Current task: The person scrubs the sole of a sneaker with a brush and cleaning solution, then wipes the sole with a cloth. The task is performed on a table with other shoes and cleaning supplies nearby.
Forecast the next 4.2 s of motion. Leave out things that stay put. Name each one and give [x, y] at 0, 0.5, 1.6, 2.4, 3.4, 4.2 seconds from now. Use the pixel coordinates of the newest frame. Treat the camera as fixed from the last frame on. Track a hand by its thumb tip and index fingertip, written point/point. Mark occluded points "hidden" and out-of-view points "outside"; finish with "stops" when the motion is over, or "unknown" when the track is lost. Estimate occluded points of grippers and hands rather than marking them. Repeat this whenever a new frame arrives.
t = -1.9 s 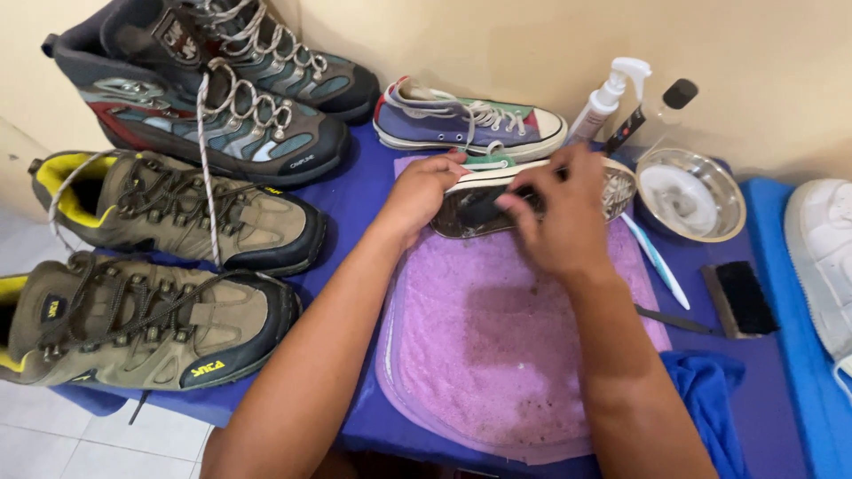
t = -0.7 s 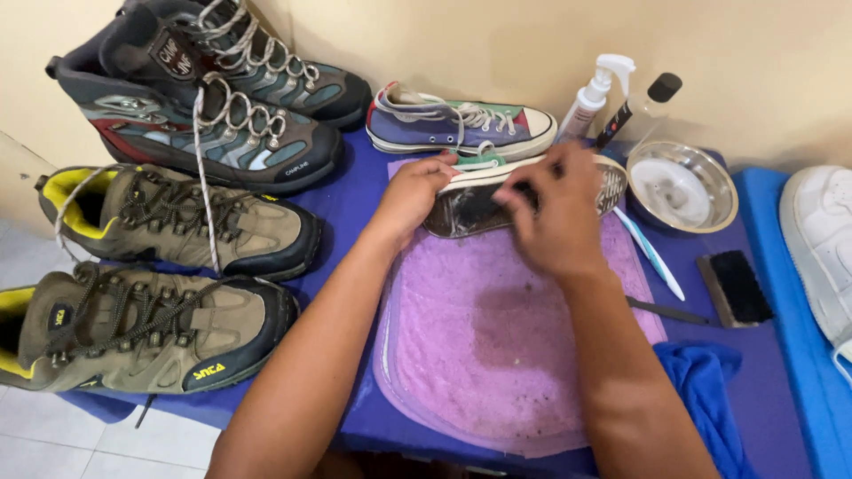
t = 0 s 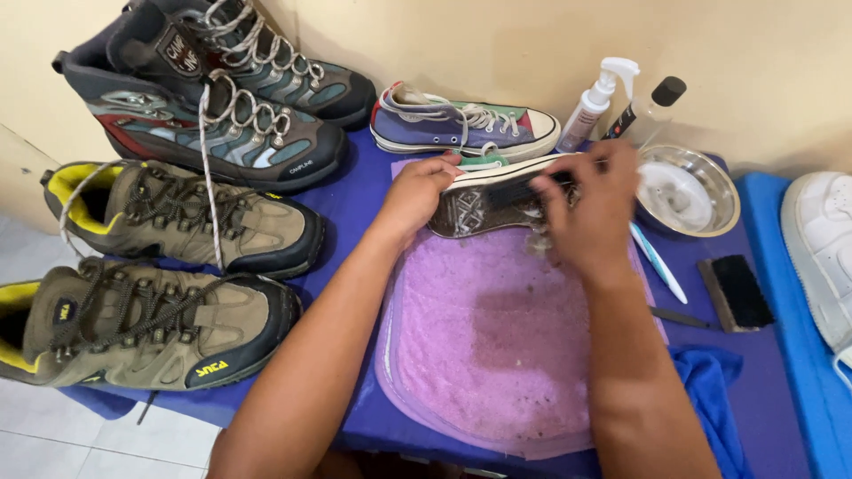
black handled scrub brush: [524, 190] [531, 192] [507, 189] [492, 211] [496, 198] [525, 205]
right hand: [536, 177]/[552, 172] [543, 180]/[563, 176] [520, 178]/[538, 177] [496, 202]/[521, 187] [505, 190]/[528, 176] [533, 194]/[550, 185]

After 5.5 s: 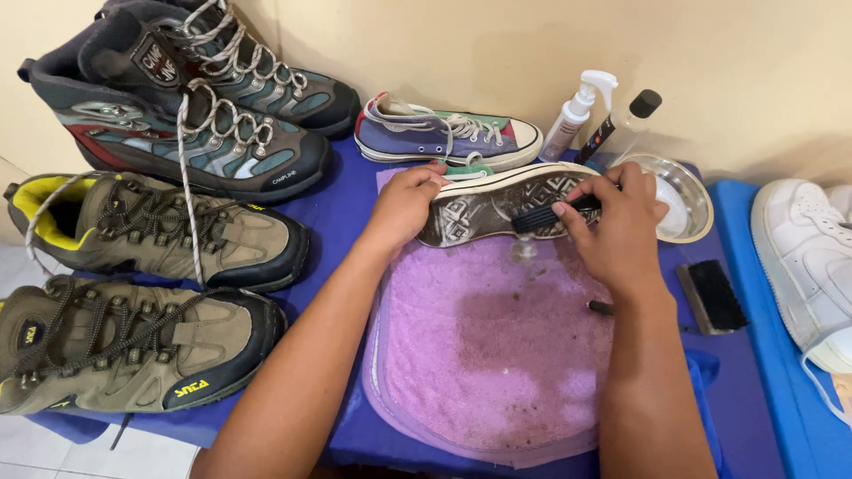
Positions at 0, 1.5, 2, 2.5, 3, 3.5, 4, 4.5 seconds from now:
black handled scrub brush: [549, 216] [684, 202] [663, 208] [668, 209] [697, 188] [509, 221] [471, 207] [469, 205]
right hand: [557, 209]/[575, 203] [718, 232]/[711, 212] [709, 230]/[695, 220] [713, 240]/[716, 223] [744, 230]/[729, 207] [524, 200]/[536, 198] [483, 193]/[498, 188] [482, 188]/[497, 186]

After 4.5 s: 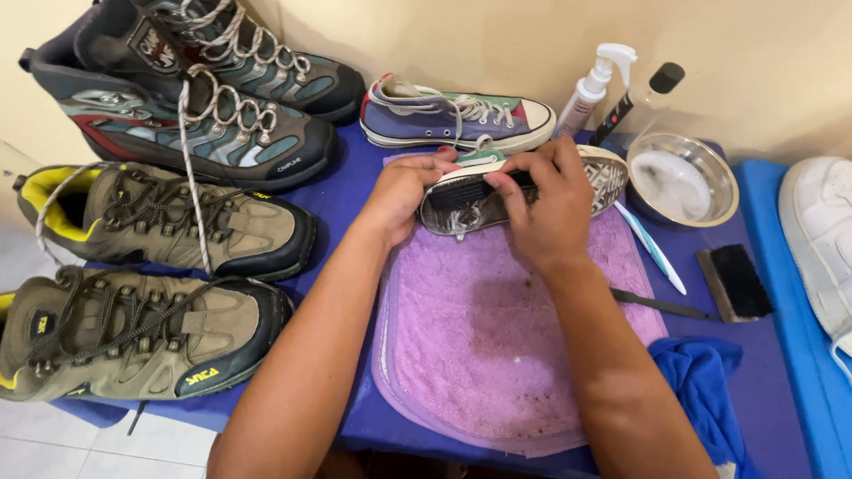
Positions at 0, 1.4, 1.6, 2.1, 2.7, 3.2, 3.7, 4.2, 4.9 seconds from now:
black handled scrub brush: [477, 190] [476, 217] [474, 213] [477, 202] [462, 213] [477, 193] [489, 191] [561, 179] [521, 181]
right hand: [490, 172]/[506, 170] [482, 199]/[497, 194] [486, 199]/[499, 194] [485, 192]/[498, 190] [476, 199]/[492, 197] [499, 184]/[513, 192] [510, 184]/[527, 192] [581, 170]/[595, 183] [542, 172]/[556, 185]

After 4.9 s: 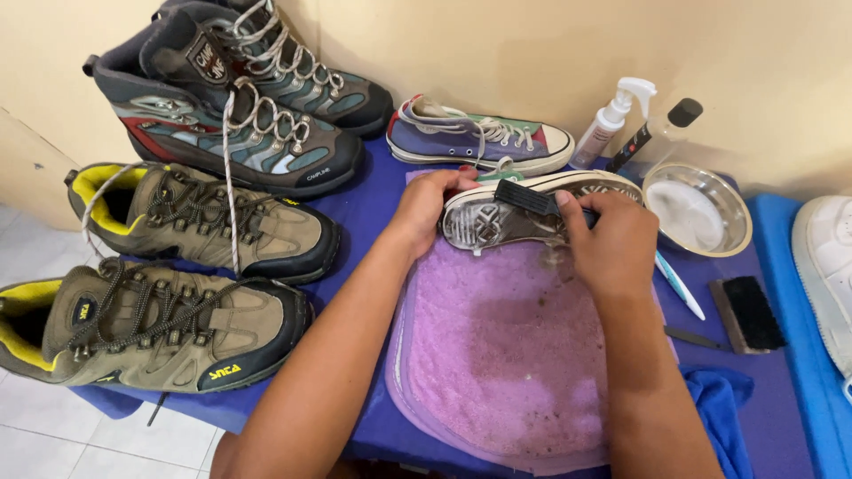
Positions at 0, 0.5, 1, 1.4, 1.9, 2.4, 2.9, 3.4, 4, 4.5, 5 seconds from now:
black handled scrub brush: [541, 204] [561, 201] [570, 201] [610, 194] [699, 192] [706, 224] [702, 222] [720, 198] [603, 233] [661, 217] [693, 235]
left hand: [465, 178]/[484, 180] [465, 173]/[483, 183] [464, 177]/[484, 188] [466, 178]/[483, 188] [465, 178]/[484, 188] [465, 174]/[486, 188] [477, 183]/[486, 186] stops
right hand: [562, 197]/[574, 210] [582, 195]/[592, 205] [590, 193]/[596, 204] [631, 187]/[631, 215] [735, 188]/[717, 216] [718, 243]/[724, 231] [723, 238]/[721, 247] [758, 226]/[725, 226] [636, 243]/[621, 229] [697, 234]/[680, 215] [716, 243]/[712, 245]

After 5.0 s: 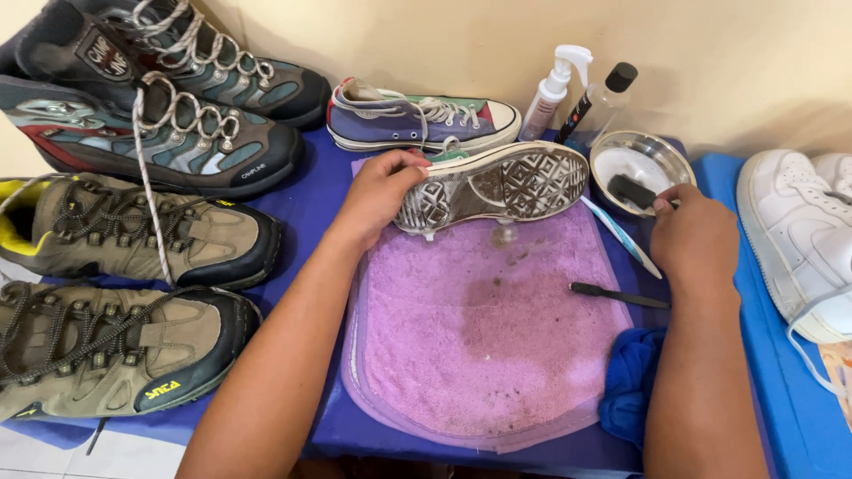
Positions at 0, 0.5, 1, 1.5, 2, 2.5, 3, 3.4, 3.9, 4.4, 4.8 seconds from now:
black handled scrub brush: [643, 197] [632, 192] [586, 185] [581, 179] [557, 193] [574, 188] [566, 189] [544, 210] [545, 209] [560, 206] [562, 197]
right hand: [665, 203]/[662, 205] [650, 199]/[668, 209] [603, 190]/[607, 184] [598, 179]/[604, 175] [572, 186]/[585, 178] [592, 184]/[609, 177] [586, 187]/[600, 179] [555, 205]/[567, 198] [557, 204]/[570, 197] [573, 204]/[586, 199] [574, 192]/[587, 186]

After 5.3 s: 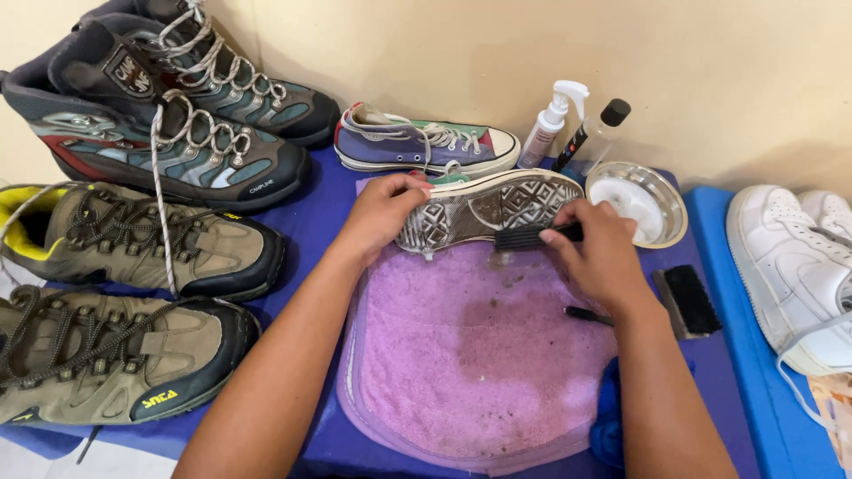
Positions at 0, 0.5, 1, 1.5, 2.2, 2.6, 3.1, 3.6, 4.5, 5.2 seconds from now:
black handled scrub brush: [534, 236] [579, 212] [555, 231] [648, 219] [653, 202] [602, 203] [517, 219] [522, 207] [488, 226] [500, 233]
right hand: [543, 234]/[559, 224] [591, 214]/[613, 205] [564, 229]/[585, 222] [661, 240]/[678, 228] [682, 224]/[672, 238] [625, 235]/[622, 212] [536, 222]/[535, 216] [538, 214]/[538, 211] [504, 230]/[506, 233] [514, 235]/[520, 243]

